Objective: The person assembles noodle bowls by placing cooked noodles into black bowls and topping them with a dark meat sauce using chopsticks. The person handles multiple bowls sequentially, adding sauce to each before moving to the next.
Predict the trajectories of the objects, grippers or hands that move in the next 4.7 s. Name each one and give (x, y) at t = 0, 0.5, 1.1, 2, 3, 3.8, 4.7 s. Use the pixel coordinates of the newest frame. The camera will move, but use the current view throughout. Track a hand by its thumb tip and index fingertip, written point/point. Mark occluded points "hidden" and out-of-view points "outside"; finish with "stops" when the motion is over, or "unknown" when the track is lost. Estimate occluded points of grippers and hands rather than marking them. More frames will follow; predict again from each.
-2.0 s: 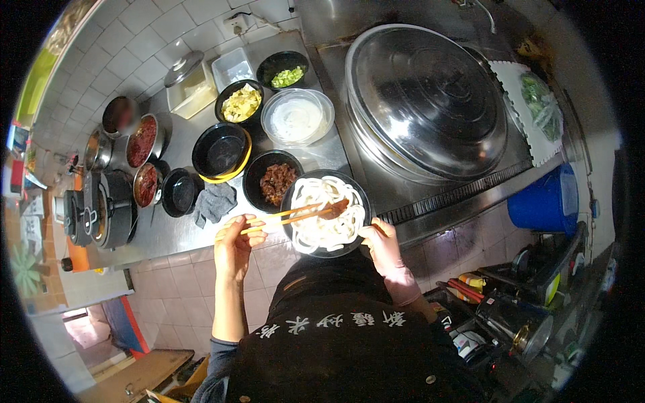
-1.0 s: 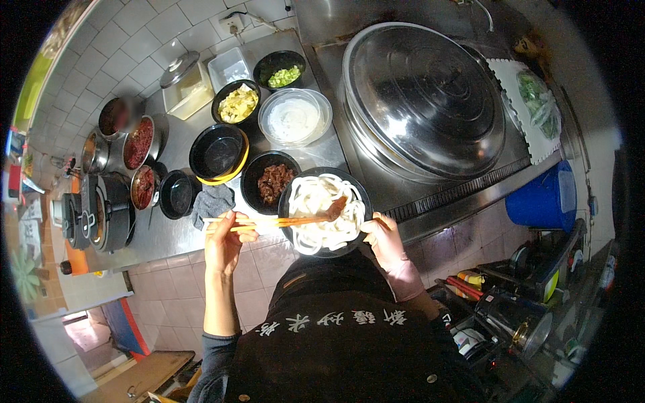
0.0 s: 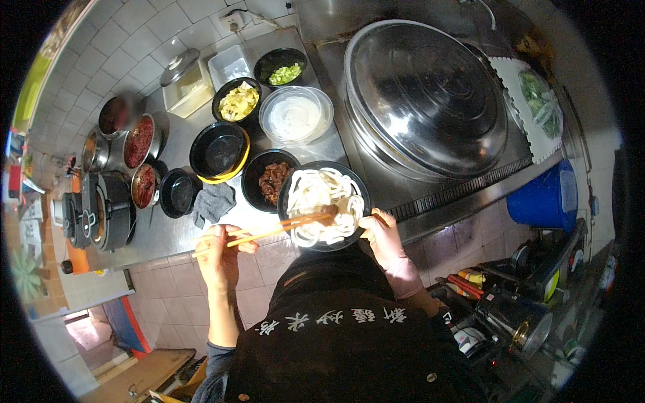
pair of orange wooden chopsticks: (262, 235) (263, 215) (230, 217) (273, 230) (237, 206) (255, 208) (227, 213)
black bowl of white noodles: (324, 206) (323, 205) (356, 197) (334, 202) (357, 199) (330, 195) (346, 192)
left hand: (218, 227)/(237, 227) (231, 221)/(242, 217) (202, 224)/(211, 220) (244, 240)/(256, 234) (222, 214)/(231, 210) (212, 224)/(225, 220) (207, 220)/(217, 217)
right hand: (363, 218)/(362, 218) (361, 218)/(362, 216) (385, 217)/(387, 215) (368, 220)/(370, 222) (388, 223)/(385, 214) (362, 213)/(365, 214) (376, 215)/(379, 214)

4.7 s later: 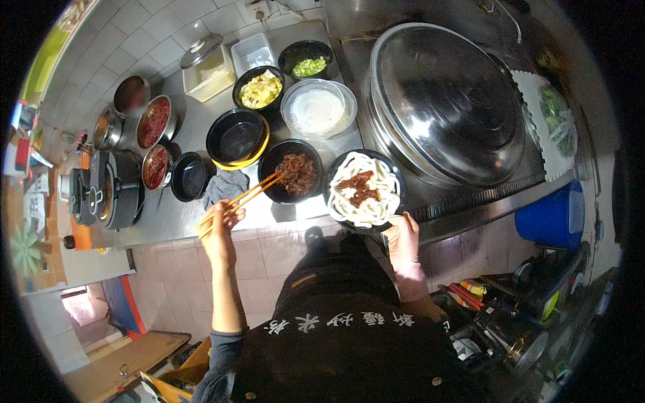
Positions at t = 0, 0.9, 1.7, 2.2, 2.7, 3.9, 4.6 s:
pair of orange wooden chopsticks: (242, 200) (257, 194) (265, 178) (258, 181) (309, 195) (256, 183) (271, 195)
black bowl of white noodles: (364, 190) (372, 196) (369, 194) (360, 191) (349, 195) (371, 195) (349, 187)
left hand: (221, 206)/(231, 203) (236, 199)/(245, 195) (244, 185)/(252, 183) (222, 191)/(236, 188) (282, 193)/(296, 189) (242, 185)/(250, 183) (224, 205)/(236, 202)
right hand: (392, 216)/(395, 216) (400, 220)/(399, 218) (397, 220)/(398, 218) (387, 215)/(390, 215) (379, 218)/(381, 218) (399, 218)/(398, 217) (379, 209)/(380, 210)

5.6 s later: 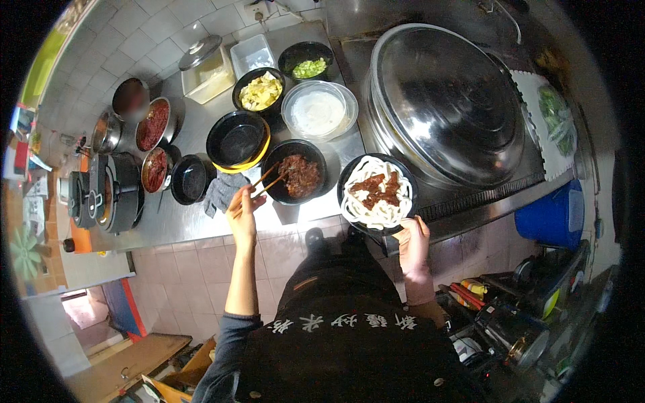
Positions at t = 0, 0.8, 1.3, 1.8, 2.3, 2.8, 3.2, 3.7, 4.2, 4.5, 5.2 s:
pair of orange wooden chopsticks: (256, 187) (262, 192) (253, 212) (258, 205) (258, 215) (239, 204) (249, 224) (253, 221) (248, 229) (242, 230) (236, 222)
black bowl of white noodles: (378, 194) (362, 187) (347, 168) stops
black bowl of dark sauced meat: (294, 171) (294, 171) (294, 171) (281, 183) (276, 195) (260, 210) (271, 197) (267, 205) (261, 203) (264, 201) (271, 198)
left hand: (245, 191)/(251, 187) (258, 187)/(266, 189) (242, 211)/(251, 211) (250, 201)/(259, 201) (240, 217)/(250, 214) (227, 204)/(239, 203) (243, 218)/(252, 220) (241, 219)/(253, 218) (232, 231)/(243, 227) (223, 232)/(235, 228) (214, 225)/(225, 221)
right hand: (405, 219)/(405, 219) (382, 207)/(383, 208) (367, 195)/(361, 195) (306, 205)/(307, 200) (308, 211)/(307, 206) (302, 220)/(308, 189) (310, 212)/(318, 189) (306, 218)/(313, 195) (305, 214)/(311, 188) (306, 217)/(308, 193) (302, 201)/(304, 197)

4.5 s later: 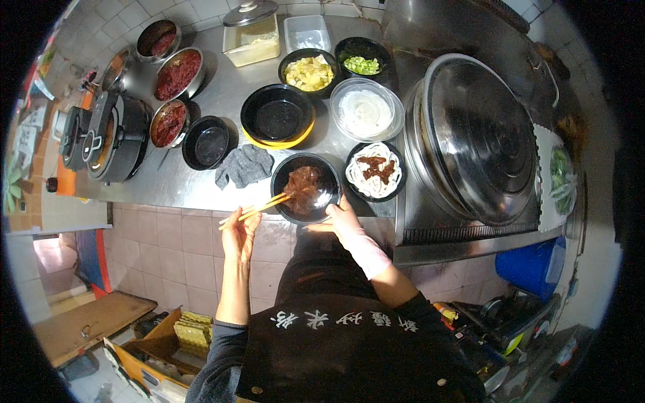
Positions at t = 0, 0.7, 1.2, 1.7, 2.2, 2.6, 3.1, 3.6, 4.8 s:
pair of orange wooden chopsticks: (256, 211) (253, 201) (263, 206) (265, 202) (254, 204) (259, 203) (263, 202) (253, 199) (327, 189)
left hand: (235, 208)/(248, 206) (229, 199)/(241, 197) (251, 200)/(259, 201) (254, 196)/(263, 197) (235, 202)/(247, 199) (246, 204)/(253, 202) (247, 202)/(257, 200) (223, 203)/(236, 200) (325, 180)/(330, 179)
right hand: (326, 211)/(331, 187) (327, 195)/(325, 191) (326, 202)/(325, 191) (325, 209)/(325, 195) (326, 209)/(323, 195) (326, 210)/(323, 195) (326, 209)/(324, 197) (326, 209)/(325, 196) (347, 213)/(347, 207)

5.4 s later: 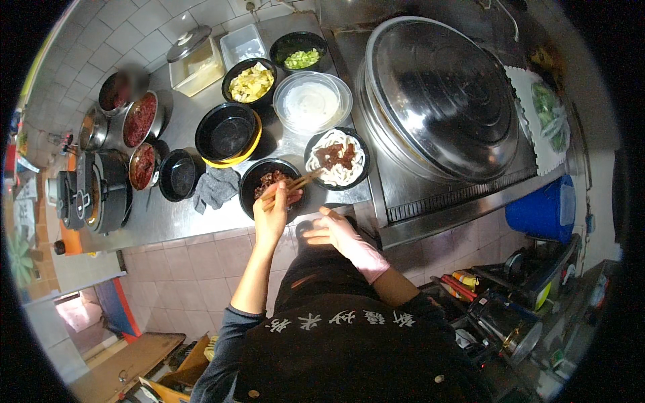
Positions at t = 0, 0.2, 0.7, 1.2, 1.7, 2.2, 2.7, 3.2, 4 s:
pair of orange wooden chopsticks: (289, 187) (277, 199) (229, 222) (244, 214) (233, 225) (201, 301) (183, 366) (178, 399) (151, 401)
black bowl of dark sauced meat: (272, 190) (272, 190) (272, 190) (271, 192) (273, 202) (235, 248) (167, 352) (160, 390) (130, 387)
left hand: (281, 184)/(288, 184) (261, 196)/(272, 194) (211, 224)/(220, 221) (221, 217)/(233, 216) (208, 228)/(221, 227) (191, 306)/(200, 295) (186, 380)/(186, 369) outside/(182, 401) outside
right hand: (320, 219)/(320, 210) (322, 217)/(320, 211) (311, 209)/(309, 205) (301, 210)/(300, 197) (303, 215)/(296, 210) (282, 246)/(270, 241) (202, 332)/(189, 320) (172, 372)/(164, 361) (134, 369)/(139, 369)

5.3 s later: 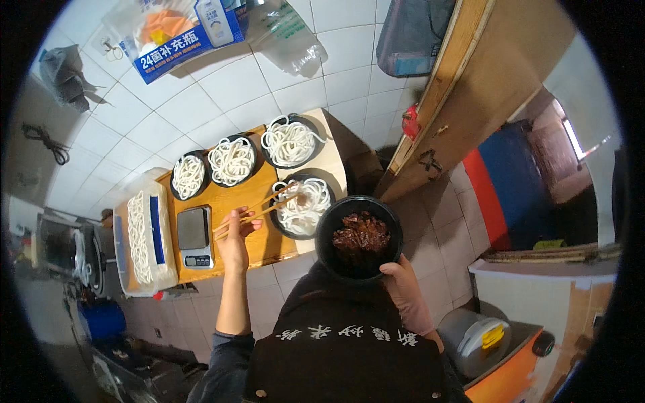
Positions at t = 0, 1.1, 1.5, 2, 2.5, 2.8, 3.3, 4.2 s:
pair of orange wooden chopsticks: (255, 210) (273, 249) (276, 233) (244, 236) (247, 227) (251, 222) (256, 204) (262, 213)
black bowl of dark sauced meat: (359, 240) (338, 215) (331, 217) (354, 210) (382, 208) (378, 210) (374, 212) (363, 212)
left hand: (233, 212)/(244, 210) (241, 253)/(258, 249) (243, 242)/(259, 238) (209, 247)/(223, 242) (230, 224)/(239, 222) (235, 218)/(243, 219) (247, 192)/(254, 198) (253, 206)/(258, 209)
right hand: (381, 265)/(381, 244) (362, 244)/(367, 209) (355, 248)/(362, 210) (376, 237)/(381, 212) (401, 235)/(404, 219) (397, 236)/(401, 220) (395, 239)/(396, 223) (389, 238)/(387, 220)

